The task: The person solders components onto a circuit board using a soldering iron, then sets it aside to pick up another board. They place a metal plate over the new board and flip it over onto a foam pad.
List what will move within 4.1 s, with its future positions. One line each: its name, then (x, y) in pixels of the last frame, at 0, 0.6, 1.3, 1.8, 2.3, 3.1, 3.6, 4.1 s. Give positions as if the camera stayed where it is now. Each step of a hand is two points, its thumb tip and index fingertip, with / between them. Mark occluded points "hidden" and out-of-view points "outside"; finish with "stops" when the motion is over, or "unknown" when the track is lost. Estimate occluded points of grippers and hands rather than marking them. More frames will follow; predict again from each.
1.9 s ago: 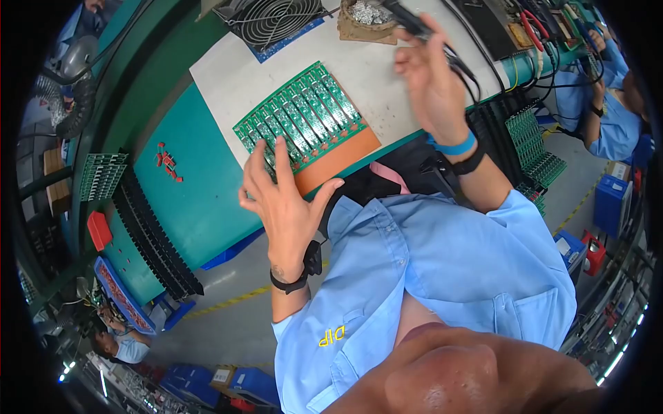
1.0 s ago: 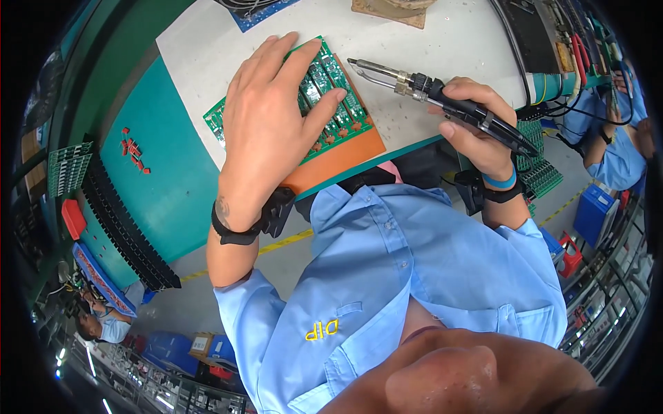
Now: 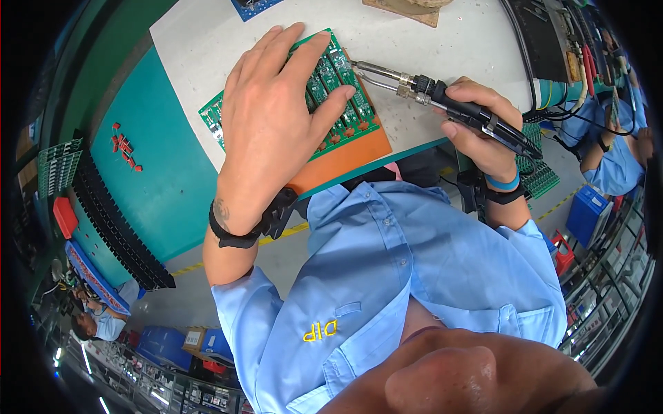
black soldering iron with solder feeder: (452, 101) (460, 113) (439, 110) (438, 111) (437, 112) (456, 113) (430, 114) (428, 112)
right hand: (441, 132)/(444, 93) (450, 141)/(459, 102) (428, 132)/(428, 99) unknown

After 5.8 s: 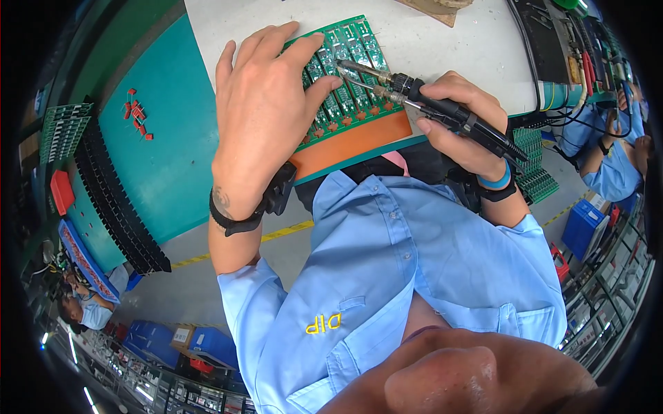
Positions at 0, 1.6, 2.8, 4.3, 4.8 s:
black soldering iron with solder feeder: hidden (423, 106) hidden (407, 111) (403, 108)
left hand: (325, 76)/(312, 38) (317, 82)/(303, 44) (302, 90)/(290, 50) (290, 92)/(277, 54) (292, 93)/(277, 54)

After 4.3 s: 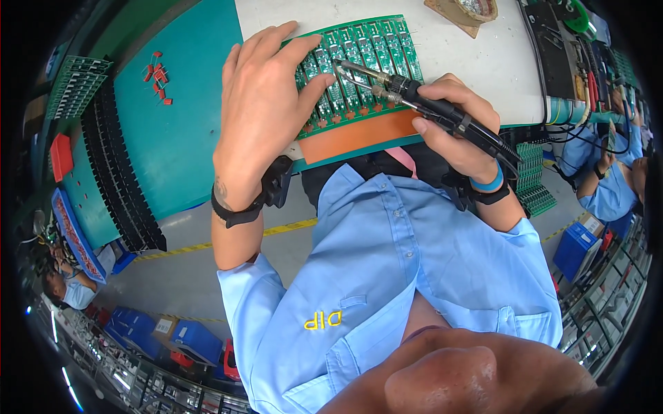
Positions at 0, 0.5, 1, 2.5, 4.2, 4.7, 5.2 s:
black soldering iron with solder feeder: (430, 106) (426, 103) (426, 102) (414, 105) (415, 105) (418, 104) (422, 102)
left hand: (319, 75)/(312, 37) (320, 77)/(312, 38) (319, 76)/(312, 38) (307, 83)/(300, 43) unknown
right hand: (415, 122)/(417, 90) (415, 121)/(413, 88) (415, 122)/(416, 89) (401, 121)/(401, 90) (403, 121)/(402, 90) unknown

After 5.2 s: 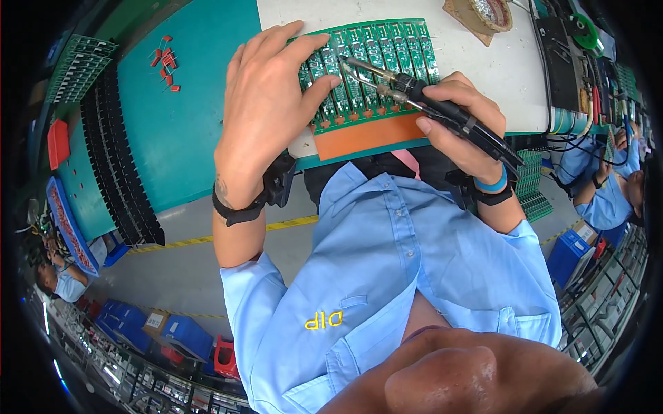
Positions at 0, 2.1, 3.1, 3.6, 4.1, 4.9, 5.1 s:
black soldering iron with solder feeder: (436, 106) (427, 106) (409, 109) (407, 109) (411, 109) (452, 108) (409, 114)
right hand: (420, 123)/(424, 90) (410, 126)/(413, 92) (397, 124)/(395, 92) (393, 125)/(394, 92) (397, 125)/(399, 93) (437, 127)/(459, 88) (398, 132)/(402, 97)

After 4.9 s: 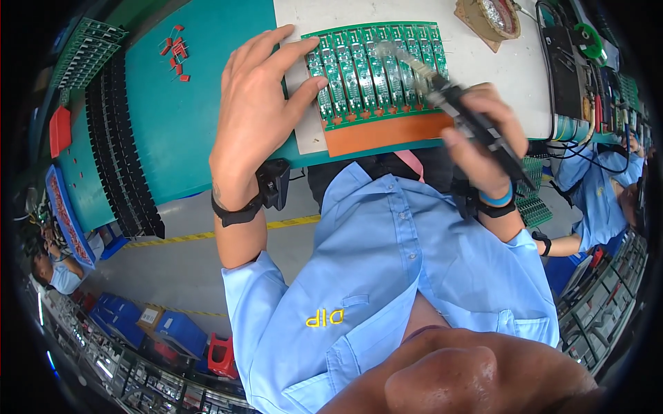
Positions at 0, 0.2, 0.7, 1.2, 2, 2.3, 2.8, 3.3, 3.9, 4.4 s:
black soldering iron with solder feeder: (461, 111) (419, 115) (418, 111) (427, 110) (531, 93) (525, 98) (517, 99) (504, 126) (489, 131) (489, 130)
green circuit board panel: (376, 71) (378, 72) (379, 72) (380, 72) (372, 73) (391, 66) (369, 65) (367, 64) (361, 64) (357, 64)
orange backing plate: (388, 132) (387, 134) (389, 134) (391, 134) (388, 132) (406, 125) (366, 126) (367, 131) (360, 131) (355, 131)
right hand: (446, 129)/(469, 92) (407, 132)/(414, 97) (406, 125)/(406, 94) (412, 125)/(414, 95) (506, 87)/(532, 69) (500, 90)/(525, 71) (491, 87)/(515, 69) (487, 134)/(500, 110) (476, 139)/(483, 116) (475, 138)/(483, 115)

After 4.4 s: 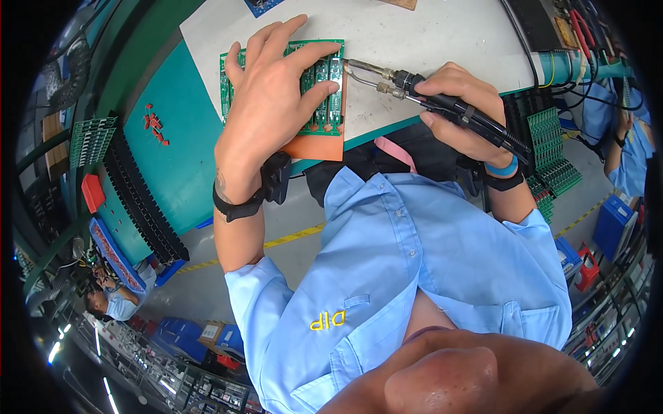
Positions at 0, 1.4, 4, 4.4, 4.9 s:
black soldering iron with solder feeder: (439, 100) (462, 41) (412, 123) (403, 116) (401, 116)
orange backing plate: (298, 147) (249, 132) (227, 105) stops
left hand: (323, 84)/(330, 49) (313, 144)/(315, 127) (293, 144)/(266, 123) unknown
right hand: (429, 115)/(421, 87) (429, 51)/(438, 14) (403, 144)/(394, 115) (397, 134)/(384, 105) (395, 136)/(385, 106)

